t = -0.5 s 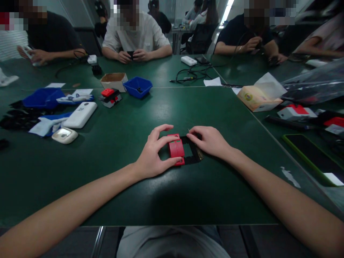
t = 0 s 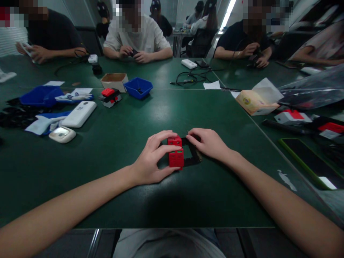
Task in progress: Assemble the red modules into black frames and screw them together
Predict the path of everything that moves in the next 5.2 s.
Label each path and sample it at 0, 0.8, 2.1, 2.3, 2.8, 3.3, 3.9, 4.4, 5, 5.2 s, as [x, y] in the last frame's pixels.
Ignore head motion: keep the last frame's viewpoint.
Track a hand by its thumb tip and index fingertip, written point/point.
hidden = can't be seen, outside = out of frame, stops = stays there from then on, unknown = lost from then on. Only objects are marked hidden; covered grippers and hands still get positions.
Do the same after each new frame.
red module block: [176, 153] [175, 149] [174, 145] [173, 146] [174, 145] [174, 145] [176, 150] stops
black rectangular frame: [190, 151] [190, 151] [189, 150] [190, 151] [192, 148] [191, 152] [192, 155] [191, 158] [195, 132] [190, 138]
left hand: [178, 167]/[180, 151] [175, 167]/[182, 144] [172, 160]/[180, 139] [171, 160]/[179, 140] [172, 159]/[179, 138] [172, 159]/[178, 137] [176, 167]/[175, 139] [176, 168]/[176, 138] [176, 167]/[176, 137] [176, 168]/[173, 130]
right hand: [187, 136]/[188, 140] [187, 137]/[187, 139] [188, 140]/[186, 139] [188, 139]/[186, 139] [189, 133]/[188, 135] [192, 140]/[186, 139] [194, 134]/[188, 134] [186, 145]/[188, 146] [197, 125]/[197, 122] [191, 145]/[187, 136]

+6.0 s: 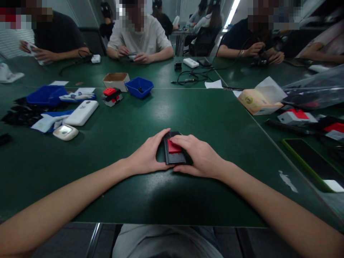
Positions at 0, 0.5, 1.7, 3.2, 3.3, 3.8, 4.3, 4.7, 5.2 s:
red module block: [174, 147] [174, 146] [174, 146] [172, 152] [172, 153] [167, 143] [166, 129] [144, 124] [146, 124]
black rectangular frame: [175, 150] [174, 150] [174, 150] [172, 144] [172, 144] [171, 140] [159, 129] [149, 124] [146, 125]
left hand: [173, 167]/[172, 129] [174, 167]/[172, 128] [175, 164]/[174, 134] [170, 166]/[175, 146] [170, 166]/[175, 147] [168, 153]/[168, 133] [161, 140]/[160, 119] [145, 121]/[150, 118] [152, 124]/[148, 117]
right hand: [174, 171]/[169, 141] [174, 167]/[170, 137] [174, 163]/[170, 139] [172, 171]/[172, 132] [173, 171]/[173, 130] [174, 160]/[170, 130] [168, 147]/[174, 119] [154, 156]/[155, 132] [160, 152]/[158, 150]

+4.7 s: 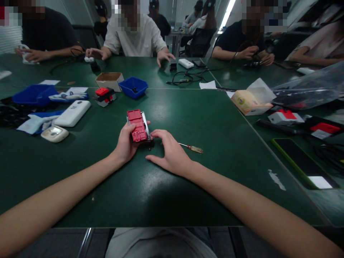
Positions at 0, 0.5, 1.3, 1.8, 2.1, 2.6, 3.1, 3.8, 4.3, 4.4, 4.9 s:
red module block: [137, 125] [139, 126] [149, 130] [156, 136] [157, 138] [158, 138] [156, 137] [155, 138] [155, 137] [155, 137] [153, 142]
black rectangular frame: [141, 125] [138, 126] [142, 127] [150, 130] [152, 131] [152, 132] [150, 131] [150, 131] [150, 130] [150, 130] [149, 136]
small black mounting bracket: [150, 145] [150, 149] [160, 149] [157, 147] [158, 149] [159, 149] [158, 146] stops
left hand: [137, 123]/[144, 119] [145, 125]/[142, 119] [157, 141]/[149, 123] [163, 154]/[155, 123] [163, 155]/[157, 124] [162, 157]/[158, 125] [162, 150]/[157, 124] [161, 149]/[157, 125] [160, 147]/[156, 125] [160, 146]/[156, 125] [159, 144]/[156, 131]
right hand: [147, 157]/[148, 134] [154, 154]/[152, 151] [165, 149]/[163, 146] [163, 147]/[165, 143] [163, 148]/[166, 144] [164, 149]/[166, 145] [163, 148]/[165, 141] [160, 148]/[163, 146] [160, 146]/[161, 145] [161, 146]/[161, 145] [162, 148]/[159, 142]

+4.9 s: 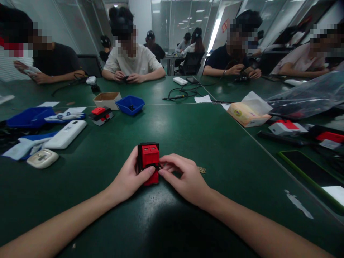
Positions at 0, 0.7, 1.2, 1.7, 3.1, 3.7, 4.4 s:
red module block: [150, 163] [152, 170] [153, 170] [153, 172] [149, 161] [149, 161] [152, 163]
black rectangular frame: [145, 158] [154, 167] [157, 170] [156, 171] [142, 159] [142, 159] [145, 160]
small black mounting bracket: [153, 168] [154, 170] [155, 170] [155, 171] [151, 159] [151, 159] [153, 163]
small screwdriver: [200, 169] [200, 169] [200, 169] [200, 169] [187, 170] [182, 171] [188, 181]
left hand: [156, 167]/[153, 150] [158, 168]/[160, 160] [158, 165]/[161, 163] [158, 168]/[163, 161] [155, 158]/[152, 152] [155, 159]/[152, 152] [158, 163]/[154, 153]
right hand: [160, 171]/[157, 164] [162, 173]/[161, 173] [164, 173]/[161, 174] [163, 177]/[162, 174] [200, 180]/[186, 183] [195, 183]/[183, 182] [193, 191]/[183, 182]

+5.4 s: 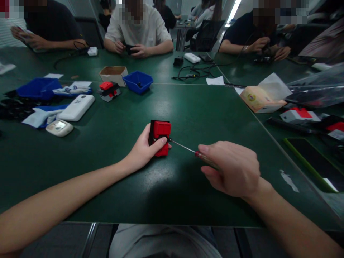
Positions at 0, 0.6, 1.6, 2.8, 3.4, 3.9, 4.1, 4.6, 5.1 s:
small black mounting bracket: [163, 139] [164, 140] [165, 143] stops
small screwdriver: [197, 154] [198, 154] [186, 161] [183, 170] [185, 169] [183, 169] [185, 166] [186, 165] [183, 169]
left hand: [168, 139]/[164, 131] [168, 140]/[164, 131] [171, 143]/[166, 132] [171, 146]/[167, 132] stops
right hand: [202, 163]/[191, 154] [200, 160]/[193, 155] [188, 168]/[186, 169] [187, 180]/[177, 177] [187, 182]/[180, 176] [186, 180]/[178, 176] [185, 180]/[179, 171] [187, 173]/[182, 169] [187, 180]/[178, 175]

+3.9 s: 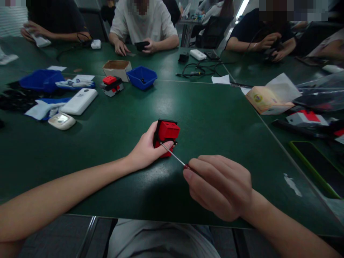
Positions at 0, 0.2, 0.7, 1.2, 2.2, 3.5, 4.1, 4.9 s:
red module block: [168, 138] [168, 138] [168, 138] [168, 138] [168, 137] [110, 95] [102, 101] [101, 101]
black rectangular frame: [160, 130] [160, 130] [160, 131] [160, 131] [160, 130] [103, 90] [95, 98] [96, 98]
small black mounting bracket: [169, 142] [169, 141] [169, 141] [169, 141] [169, 140] [112, 99] hidden hidden
small screwdriver: [186, 167] [188, 164] [189, 163] [186, 167] [184, 168] [178, 145] [176, 147] [180, 141]
left hand: [175, 143]/[171, 128] [175, 143]/[170, 128] [175, 142]/[170, 129] [175, 143]/[171, 127] [174, 142]/[170, 128] [121, 101]/[108, 86] [112, 105]/[97, 89] [110, 104]/[96, 91]
right hand: [190, 179]/[182, 174] [189, 178]/[183, 169] [191, 172]/[186, 167] [191, 178]/[181, 173] [187, 182]/[179, 179] [182, 154]/[176, 149] [179, 156]/[174, 150] [184, 150]/[178, 145]

